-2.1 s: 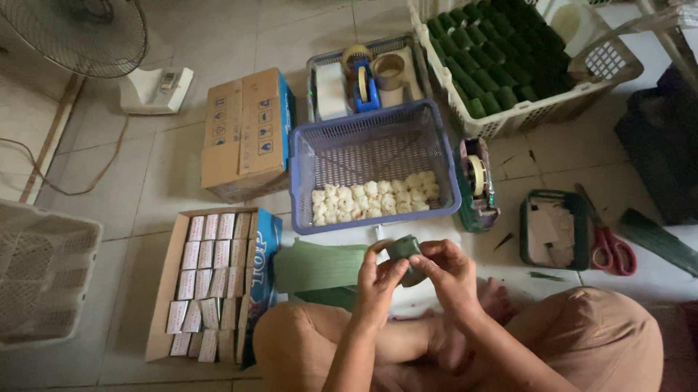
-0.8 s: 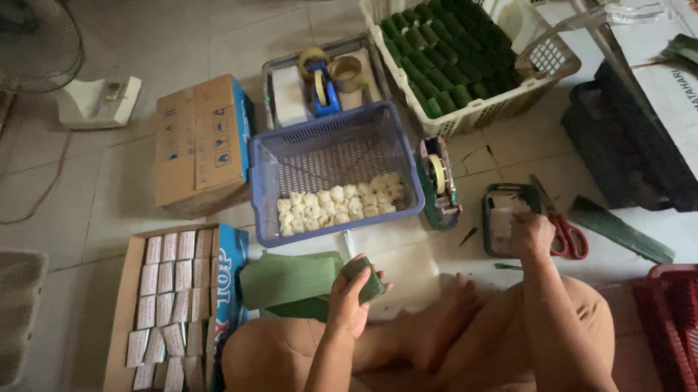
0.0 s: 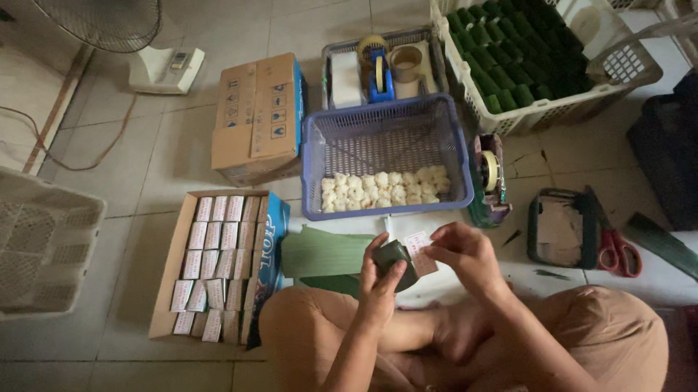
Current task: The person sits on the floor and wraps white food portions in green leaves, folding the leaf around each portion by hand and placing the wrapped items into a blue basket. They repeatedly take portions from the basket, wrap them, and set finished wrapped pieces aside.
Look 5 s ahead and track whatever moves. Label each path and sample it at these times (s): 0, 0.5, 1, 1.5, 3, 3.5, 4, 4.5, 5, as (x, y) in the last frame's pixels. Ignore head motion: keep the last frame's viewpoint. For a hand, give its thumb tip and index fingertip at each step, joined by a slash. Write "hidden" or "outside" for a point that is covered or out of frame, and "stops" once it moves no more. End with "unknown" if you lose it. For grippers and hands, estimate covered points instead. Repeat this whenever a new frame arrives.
green leaf-wrapped parcel: (395, 265) (385, 260) (426, 263) (424, 252) (397, 268) (190, 314) (191, 319) (193, 325) (193, 325)
small printed paper label: (419, 253) (392, 256) hidden hidden hidden hidden hidden hidden hidden
left hand: (402, 262)/(386, 234) (400, 255)/(385, 238) (413, 254)/(414, 252) (418, 254)/(413, 248) (402, 276)/(389, 263) (233, 310)/(205, 303) (210, 322)/(199, 323) (409, 272)/(410, 270) (435, 281)/(427, 282)
right hand: (430, 251)/(433, 239) (406, 280)/(411, 241) (462, 235)/(472, 217) (491, 216)/(487, 215) (415, 262)/(404, 250) (357, 269)/(347, 236) (402, 256)/(396, 237) (471, 250)/(471, 241) (459, 252)/(459, 243)

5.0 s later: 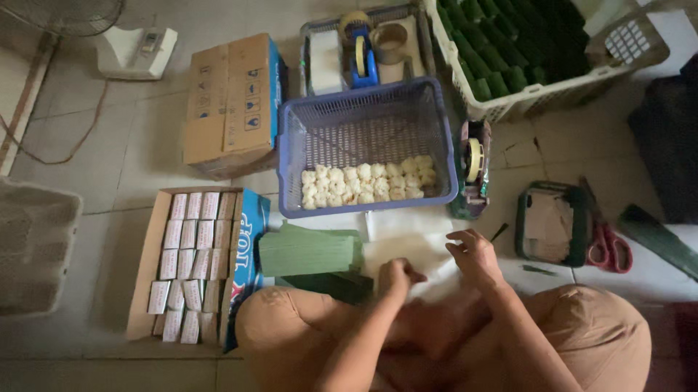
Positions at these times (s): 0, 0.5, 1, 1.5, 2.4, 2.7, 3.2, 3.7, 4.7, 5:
clear plastic wrapping sheet: (409, 261) (404, 265) (413, 174) (399, 174) (409, 232) (383, 229) (384, 234) (386, 255) (400, 257) (408, 254)
white food portion: hidden hidden hidden hidden (392, 234) (383, 236) (387, 245) (395, 260) (407, 261) (415, 257)
left hand: (422, 272)/(414, 274) (396, 247)/(399, 248) (422, 172)/(423, 182) (422, 169)/(422, 176) (383, 235)/(377, 217) (380, 234)/(369, 208) (388, 252)/(391, 228) (391, 253)/(385, 250) (281, 257)/(276, 236) (277, 250)/(274, 244)
right hand: (446, 244)/(447, 234) (436, 254)/(432, 250) (430, 258)/(430, 250) (425, 263)/(424, 254) (404, 245)/(403, 229) (395, 246)/(387, 237) (383, 265)/(396, 230) (397, 267)/(397, 250) (410, 266)/(404, 252) (422, 263)/(417, 250)

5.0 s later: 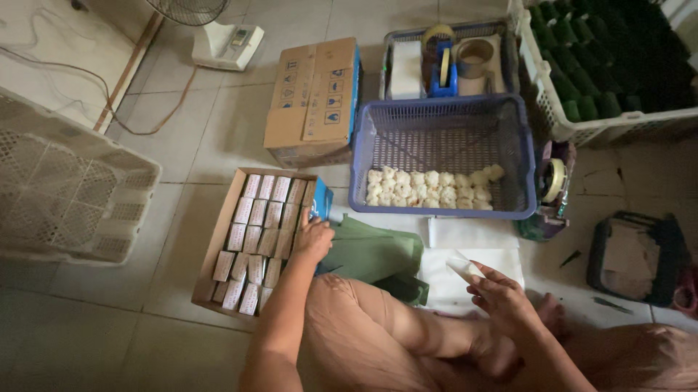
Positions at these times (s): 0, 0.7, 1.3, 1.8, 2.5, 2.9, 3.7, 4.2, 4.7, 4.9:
clear plastic wrapping sheet: (465, 268) (442, 270) hidden hidden hidden hidden hidden hidden hidden hidden
white food portion: (471, 272) (442, 272) hidden hidden hidden hidden hidden hidden hidden hidden
green leaf wrapper: (369, 247) (413, 276) (466, 253) (467, 247) (450, 279) (475, 255) (454, 257) (465, 261) (456, 275) (459, 272)
left hand: (332, 244)/(330, 238) (415, 237)/(432, 250) (448, 241)/(447, 238) (454, 262)/(450, 229) (451, 273)/(437, 261) (434, 244)/(408, 234) (426, 246)/(437, 246) (473, 262)/(464, 241) (461, 270)/(456, 252) (466, 268)/(461, 250)
right hand: (480, 279)/(473, 266) (457, 273)/(449, 260) (463, 279)/(461, 258) (461, 273)/(473, 248) (458, 279)/(467, 264) (475, 251)/(486, 233) (468, 258)/(472, 251) (482, 262)/(479, 256) (604, 255)/(622, 253) (612, 246)/(621, 251)

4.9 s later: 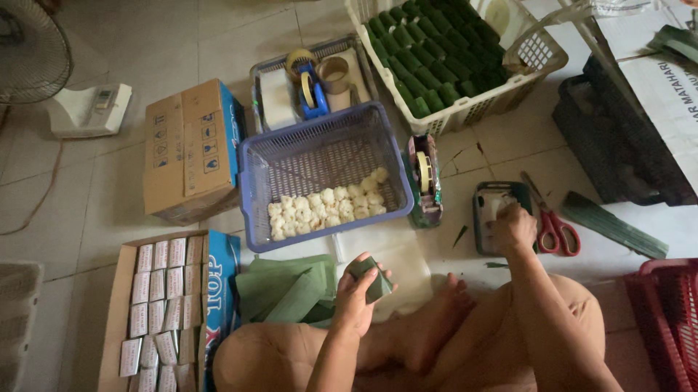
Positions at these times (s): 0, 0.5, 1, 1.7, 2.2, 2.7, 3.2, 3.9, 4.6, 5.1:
green leaf wrapper: (371, 278) (360, 285) (359, 288) (368, 286) (366, 284) (367, 286) (365, 286) (364, 287) (360, 286) (358, 290)
left hand: (375, 272)/(368, 255) (360, 277)/(356, 259) (359, 281)/(355, 263) (368, 278)/(366, 262) (366, 276)/(364, 262) (368, 277)/(367, 263) (365, 277)/(365, 264) (364, 279)/(364, 266) (360, 278)/(360, 264) (358, 280)/(357, 268)
right hand: (493, 210)/(501, 211) (495, 217)/(508, 202) (495, 210)/(503, 207) (499, 208)/(507, 202) (492, 217)/(499, 214) (490, 217)/(498, 212) (486, 225)/(493, 215) (490, 218)/(496, 210) (499, 208)/(508, 201) (495, 203)/(513, 190)

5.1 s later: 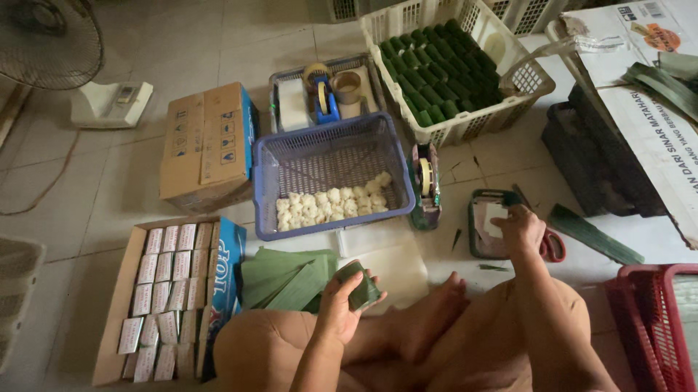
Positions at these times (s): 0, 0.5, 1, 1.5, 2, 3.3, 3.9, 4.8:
green leaf wrapper: (359, 285) (347, 280) (330, 281) (334, 278) (344, 279) (330, 264) (341, 264) (380, 257)
small printed paper label: (496, 219) (472, 178) (361, 259) (349, 272) (352, 275) (335, 256) (341, 256) hidden
left hand: (359, 275)/(359, 265) (356, 272)/(347, 252) (339, 274)/(326, 249) (353, 270)/(336, 247) (358, 272)/(348, 249) (346, 267)/(333, 247) (351, 268)/(339, 242) (369, 259)/(367, 256)
right hand: (488, 215)/(506, 204) (475, 188)/(472, 183) (376, 265)/(373, 250) (367, 276)/(370, 265) (364, 278)/(371, 267) (356, 285)/(349, 254) (362, 293)/(356, 264) (430, 211)/(429, 212)

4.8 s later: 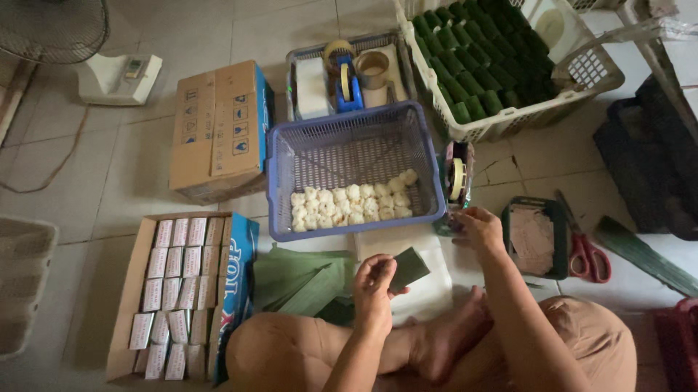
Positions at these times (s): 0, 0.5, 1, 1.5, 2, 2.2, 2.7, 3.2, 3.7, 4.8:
green leaf wrapper: (406, 269) (401, 256) (387, 260) (361, 283) (149, 337) (141, 352) (138, 351) stops
small printed paper label: hidden hidden hidden hidden (148, 333) (145, 336) (140, 343) (135, 350) stops
clear plastic wrapping sheet: hidden hidden hidden hidden hidden hidden hidden (408, 279) (396, 275) (370, 168)
left hand: (391, 264)/(388, 259) (398, 268)/(394, 261) (389, 277)/(384, 272) (360, 299)/(341, 280) (165, 337)/(135, 336) (158, 344)/(137, 341) (186, 336)/(169, 342) (370, 284)/(371, 285) (408, 295)/(399, 292) (378, 166)/(380, 160)
right hand: (457, 211)/(456, 211) (462, 232)/(466, 229) (401, 263)/(413, 241) (380, 279)/(370, 258) (347, 285)/(338, 248) (353, 289)/(345, 259) (383, 289)/(379, 264) (449, 257)/(450, 250) (428, 266)/(427, 258) (403, 287)/(401, 278)

